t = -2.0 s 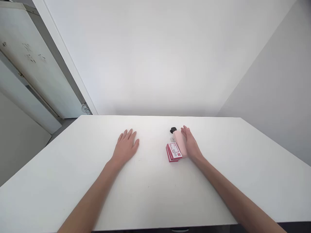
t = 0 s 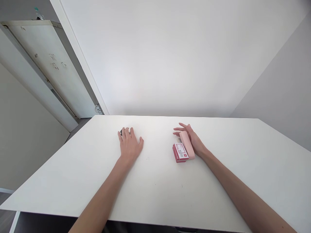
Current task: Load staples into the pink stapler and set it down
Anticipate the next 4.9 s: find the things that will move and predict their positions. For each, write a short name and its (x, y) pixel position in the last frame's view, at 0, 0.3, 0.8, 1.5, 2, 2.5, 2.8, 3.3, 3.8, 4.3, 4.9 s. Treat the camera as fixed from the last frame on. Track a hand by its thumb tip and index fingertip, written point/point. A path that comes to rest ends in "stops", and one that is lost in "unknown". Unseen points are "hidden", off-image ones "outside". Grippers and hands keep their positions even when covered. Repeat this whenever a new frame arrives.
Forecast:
black-headed keys: (122, 133) (118, 134) (116, 138) stops
red and white staple box: (181, 151) (181, 151) (181, 151) (180, 152) (169, 145) (151, 136) (152, 135) (143, 137) (113, 150) (105, 155) (93, 162)
red and white staple box: (179, 155) (179, 155) (179, 155) (177, 156) (167, 148) (151, 139) (151, 138) (142, 139) (113, 150) (106, 156) (112, 152)
red and white staple box: (177, 159) (177, 159) (177, 159) (176, 158) (166, 151) (150, 141) (150, 140) (141, 141) (111, 153) (122, 145) (122, 145)
left hand: (140, 137)/(134, 128) (139, 138)/(129, 131) (162, 145)/(160, 134) (184, 165)/(175, 138) (174, 155)/(162, 134) (157, 141)/(147, 130) (157, 140)/(148, 131) (149, 142)/(136, 131) (120, 155)/(106, 143) (115, 156)/(97, 146) (107, 156)/(92, 149)
right hand: (188, 124)/(178, 123) (188, 125)/(178, 124) (187, 126)/(177, 125) (186, 126)/(176, 127) (185, 127)/(176, 128) (184, 127)/(176, 128) (184, 127)/(176, 128) (184, 127)/(176, 129) stops

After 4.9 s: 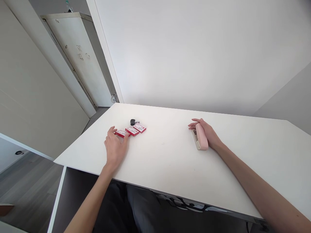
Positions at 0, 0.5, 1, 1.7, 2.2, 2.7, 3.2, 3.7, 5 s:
pink stapler: (201, 137) (201, 137) (201, 137) (201, 137) (201, 137) (201, 137) (201, 137) (193, 136) (194, 137)
left hand: (127, 134)/(115, 127) (126, 137)/(124, 129) (123, 135)/(126, 134) (122, 134)/(122, 130) (137, 133)/(127, 126) (135, 133)/(127, 124) (142, 131)/(137, 124) (145, 128)/(137, 122) (144, 131)/(137, 123)
right hand: (200, 118)/(192, 121) (200, 118)/(191, 121) (200, 118)/(191, 121) (197, 120)/(191, 122) (198, 119)/(191, 122) (198, 120)/(191, 123) (195, 120)/(190, 122) (189, 124)/(186, 123) (187, 133)/(186, 124)

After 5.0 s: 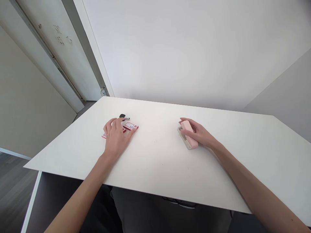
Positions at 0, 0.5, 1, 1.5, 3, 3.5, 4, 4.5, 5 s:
pink stapler: (188, 135) (176, 134) stops
metal staple strip: hidden hidden hidden hidden hidden hidden hidden (172, 134) (152, 125)
left hand: (134, 128)/(126, 120) (160, 137)/(161, 132) (170, 140)/(165, 141) (171, 139)/(165, 142) (167, 137)/(168, 140) (170, 136)/(167, 139) (171, 137)/(169, 140) (171, 135)/(168, 137) (154, 118)/(152, 122)
right hand: (181, 130)/(180, 120) (172, 136)/(171, 132) (169, 136)/(169, 133) (170, 136)/(169, 133) (177, 129)/(171, 127) (178, 128)/(171, 127) (177, 131)/(170, 129) (176, 133)/(170, 130) (174, 131)/(171, 128)

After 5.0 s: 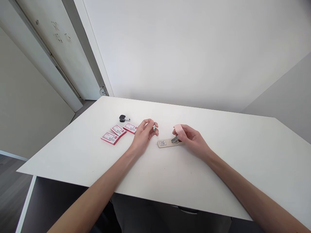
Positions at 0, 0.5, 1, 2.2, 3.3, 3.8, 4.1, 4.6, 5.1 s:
pink stapler: (176, 137) (175, 134) (151, 121) (140, 116) stops
red and white staple box: (130, 128) (130, 128) (130, 128) (130, 128) (148, 127) (158, 125) (154, 128) (148, 124) (149, 128)
metal staple strip: (154, 127) hidden hidden (157, 127) (156, 128) (163, 125) (161, 127) (163, 126) (158, 130)
left hand: (156, 120)/(153, 125) (156, 123)/(148, 132) (153, 124)/(146, 133) (151, 118)/(155, 121) (154, 131)/(147, 120) (159, 129)/(154, 118) (154, 124)/(150, 120) (145, 117)/(146, 122) (148, 120)/(148, 122)
right hand: (177, 135)/(173, 130) (174, 134)/(173, 129) (153, 121)/(153, 109) (158, 129)/(156, 129) (157, 129)/(155, 131) (164, 126)/(164, 133) (163, 128)/(163, 135) (164, 126)/(162, 131) (159, 130)/(160, 137)

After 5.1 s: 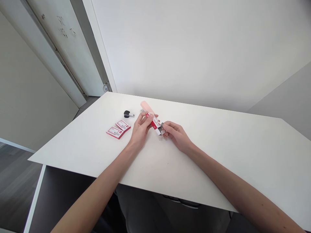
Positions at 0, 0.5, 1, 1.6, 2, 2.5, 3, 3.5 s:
red and white staple box: (154, 122) (154, 122) (156, 120) (161, 121) (161, 122) (138, 112) (135, 121) (132, 120)
left hand: (153, 114)/(152, 117) (152, 114)/(151, 114) (153, 115)/(152, 112) (161, 123)/(162, 114) (169, 130)/(163, 113) (146, 115)/(133, 104) (139, 121)/(132, 112) (159, 126)/(161, 114)
right hand: (163, 125)/(164, 132) (160, 126)/(164, 134) (164, 122)/(162, 125) (164, 123)/(162, 124) (167, 121)/(164, 130) (167, 120)/(161, 128) stops

